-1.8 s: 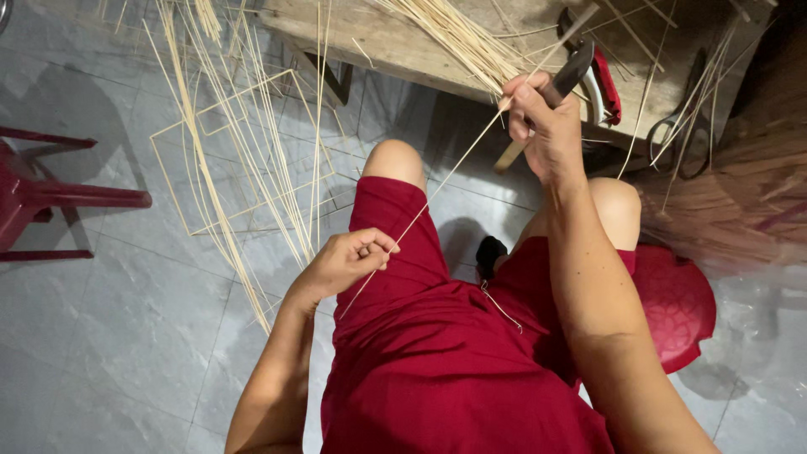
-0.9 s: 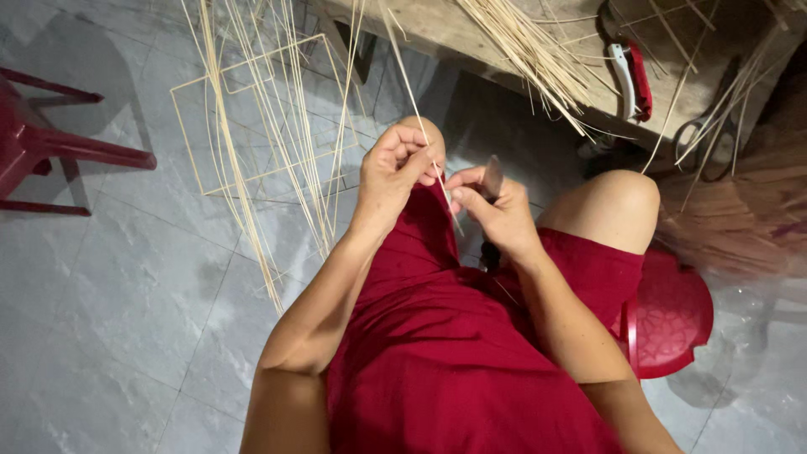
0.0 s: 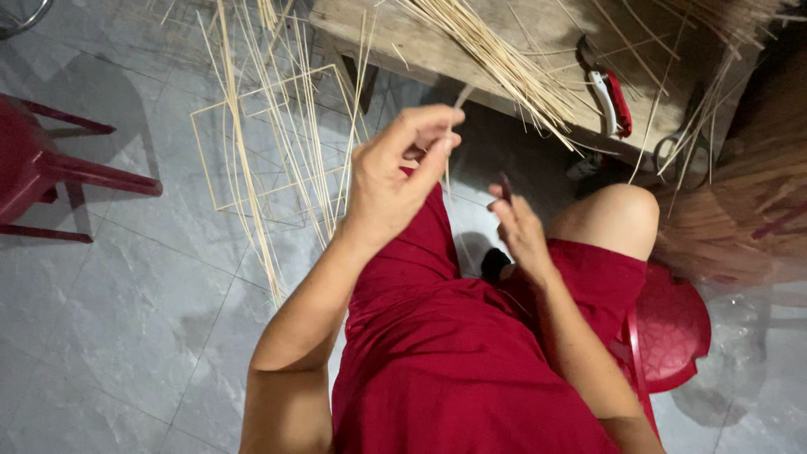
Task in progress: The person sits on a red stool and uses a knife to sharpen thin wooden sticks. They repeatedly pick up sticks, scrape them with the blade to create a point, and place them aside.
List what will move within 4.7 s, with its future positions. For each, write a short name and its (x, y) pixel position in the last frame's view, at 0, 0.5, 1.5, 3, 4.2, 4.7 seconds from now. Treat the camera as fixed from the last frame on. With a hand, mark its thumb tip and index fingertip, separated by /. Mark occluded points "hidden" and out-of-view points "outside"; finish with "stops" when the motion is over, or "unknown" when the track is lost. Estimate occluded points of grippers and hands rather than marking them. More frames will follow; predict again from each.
small knife with yellowish handle: (512, 212) (538, 229) (545, 271) (532, 254) (537, 244) (540, 244)
thin bamboo stick: (449, 136) (519, 186) (526, 210) (524, 217) (523, 202) (526, 198)
left hand: (447, 141)/(451, 112) (494, 199)/(505, 182) (514, 216)/(523, 194) (516, 207)/(526, 188) (510, 196)/(519, 189) (501, 204)/(517, 192)
right hand: (497, 203)/(487, 194) (536, 233)/(534, 167) (562, 260)/(546, 200) (541, 242)/(540, 192) (564, 223)/(536, 190) (553, 224)/(543, 190)

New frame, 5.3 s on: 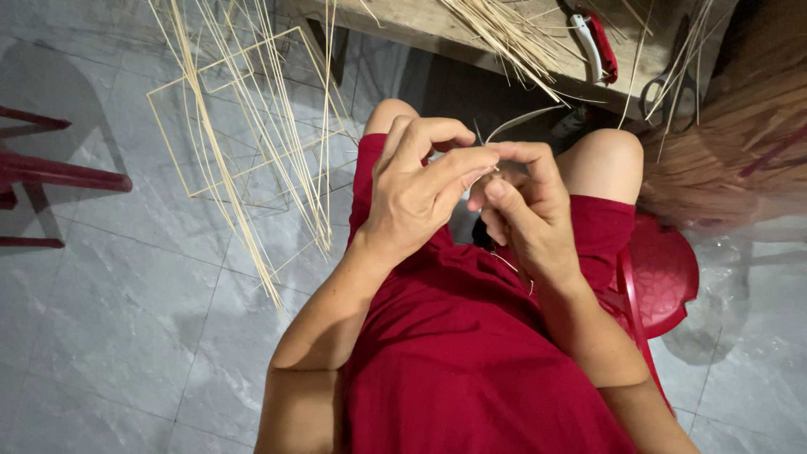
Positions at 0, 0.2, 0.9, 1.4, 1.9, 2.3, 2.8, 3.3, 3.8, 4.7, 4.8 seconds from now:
small knife with yellowish handle: (499, 202) (497, 226) (510, 200) (531, 216) (541, 198) (516, 198) (523, 205) (495, 240) (499, 244) (490, 248) (490, 248)
thin bamboo stick: (493, 141) (495, 133) (501, 112) (482, 124) (373, 112) (473, 157) (507, 164) (485, 198) (486, 202) (490, 210) (489, 211)
left hand: (487, 163)/(491, 145) (471, 162)/(471, 155) (294, 87)/(294, 80) (485, 157)/(487, 118) (348, 113)/(356, 97) (437, 153)/(453, 143) (445, 201)/(449, 182) (459, 220)/(455, 230) (456, 230)/(461, 240) (456, 240)/(457, 237) (458, 242)/(456, 240)
right hand: (495, 181)/(496, 152) (478, 177)/(476, 154) (495, 158)/(475, 157) (503, 152)/(485, 150) (539, 192)/(585, 136) (517, 197)/(511, 158) (516, 188)/(502, 160) (485, 228)/(474, 199) (486, 234)/(477, 212) (480, 243)/(476, 231) (480, 240)/(477, 230)

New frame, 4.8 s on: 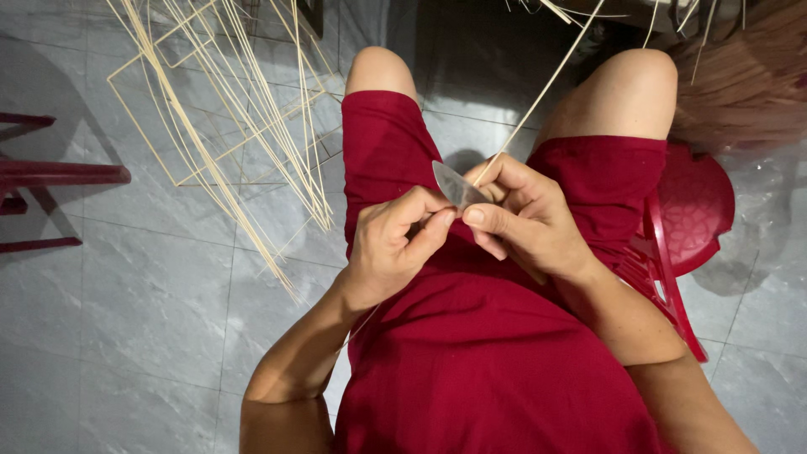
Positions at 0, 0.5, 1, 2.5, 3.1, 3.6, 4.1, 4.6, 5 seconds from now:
small knife with yellowish handle: (485, 217) (504, 221) (488, 222) (494, 225) (482, 235) (531, 199) (493, 238) (510, 231) (492, 239)
thin bamboo stick: (482, 174) (483, 174) (483, 179) (488, 169) (486, 172) (441, 166) (468, 177) (473, 194) (487, 189)
left hand: (450, 213)/(448, 211) (452, 215)/(451, 214) (453, 222)/(448, 222) (445, 214)/(449, 208) (440, 218)/(439, 218) (411, 214)/(420, 206) (440, 212)/(445, 206) (438, 228)/(444, 223) (442, 227)/(447, 222)
right hand: (474, 209)/(470, 197) (484, 201)/(477, 182) (477, 209)/(472, 205) (479, 204)/(467, 186) (468, 218)/(459, 209) (533, 168)/(519, 160) (476, 209)/(460, 193) (496, 187)/(488, 176) (476, 209)/(451, 206)

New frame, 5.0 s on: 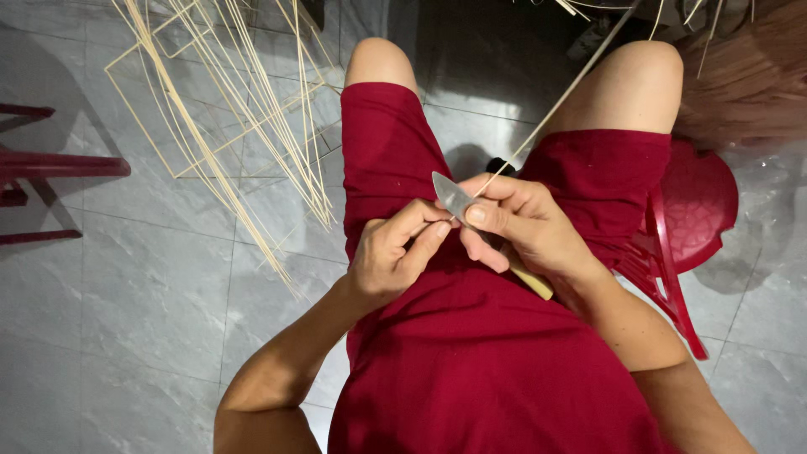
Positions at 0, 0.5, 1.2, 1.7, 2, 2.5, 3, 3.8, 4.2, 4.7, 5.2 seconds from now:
small knife with yellowish handle: (492, 236) (563, 181) (530, 202) (484, 229) (491, 218) (561, 163) (493, 218) (496, 200) (492, 187) (495, 179) (558, 158)
thin bamboo stick: (487, 184) (469, 210) (466, 201) (470, 178) (472, 179) (458, 194) (469, 173) (488, 153) (492, 140) (491, 135) (479, 105)
left hand: (441, 223)/(446, 218) (418, 238)/(427, 237) (418, 238)/(426, 235) (439, 215)/(438, 212) (439, 216)/(438, 217) (415, 232)/(416, 233) (430, 213)/(431, 208) (451, 178)/(452, 178) (448, 170)/(448, 173) (446, 171)/(448, 172) (427, 152)/(440, 140)
right hand: (476, 205)/(450, 201) (541, 145)/(519, 143) (520, 165)/(493, 158) (467, 198)/(439, 185) (474, 188)/(452, 192) (554, 121)/(532, 121) (474, 188)/(444, 170) (483, 165)/(455, 165) (482, 155)/(459, 157) (487, 153)/(465, 147) (555, 110)/(529, 74)

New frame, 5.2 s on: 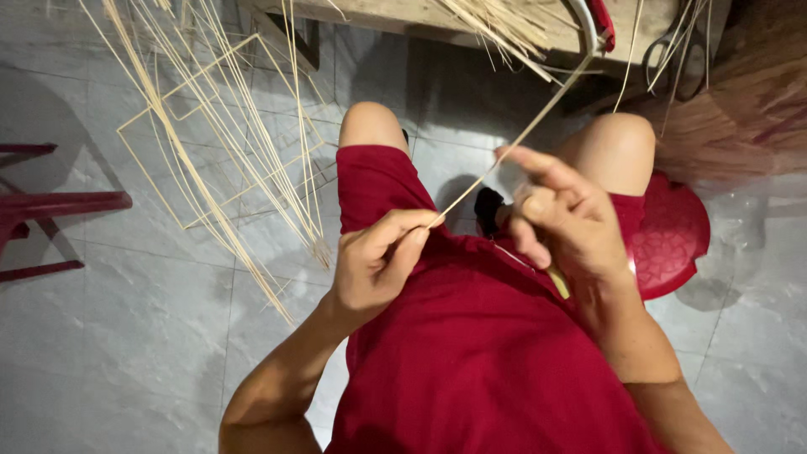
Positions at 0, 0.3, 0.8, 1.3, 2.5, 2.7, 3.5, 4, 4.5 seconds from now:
small knife with yellowish handle: (536, 242) (495, 240) (574, 189) (487, 236) (567, 179) (552, 202) (523, 220) (494, 223) (487, 225)
thin bamboo stick: (467, 193) (485, 193) (461, 207) (482, 195) (474, 214) (467, 185) (461, 189) (474, 180) (473, 186)
left hand: (420, 232)/(433, 222) (450, 221)/(455, 214) (422, 225)/(426, 226) (444, 219)/(448, 215) (436, 237)/(445, 239) (430, 227)/(440, 228) (426, 223)/(437, 220) (441, 209)/(447, 208) (444, 208)/(448, 210)
right hand: (533, 203)/(511, 164) (481, 209)/(457, 203) (569, 150)/(550, 143) (474, 205)/(453, 205) (547, 163)/(539, 168) (559, 172)/(542, 145) (521, 178)/(500, 146) (484, 193)/(465, 172) (476, 194)/(458, 189)

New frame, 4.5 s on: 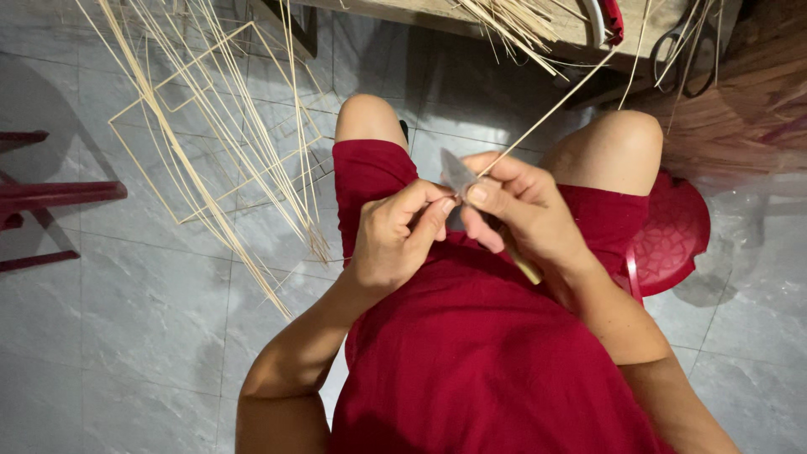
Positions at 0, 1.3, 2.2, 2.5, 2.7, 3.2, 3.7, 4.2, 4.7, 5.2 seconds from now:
small knife with yellowish handle: (490, 217) (541, 210) (514, 169) (503, 161) (494, 159) (488, 156) (482, 154) stops
thin bamboo stick: (477, 177) (459, 157) (143, 2) outside hidden hidden hidden hidden hidden hidden
left hand: (446, 199)/(450, 201) (428, 196)/(439, 193) (152, 24)/(149, 13) outside outside outside outside outside outside outside
right hand: (479, 186)/(460, 180) (524, 160)/(506, 123) (501, 132)/(487, 119) (489, 127)/(478, 120) (480, 122)/(469, 116) (472, 121)/(461, 117) (464, 121)/(453, 113) (466, 122)/(455, 113) (470, 118)/(459, 107) (472, 114)/(462, 104)

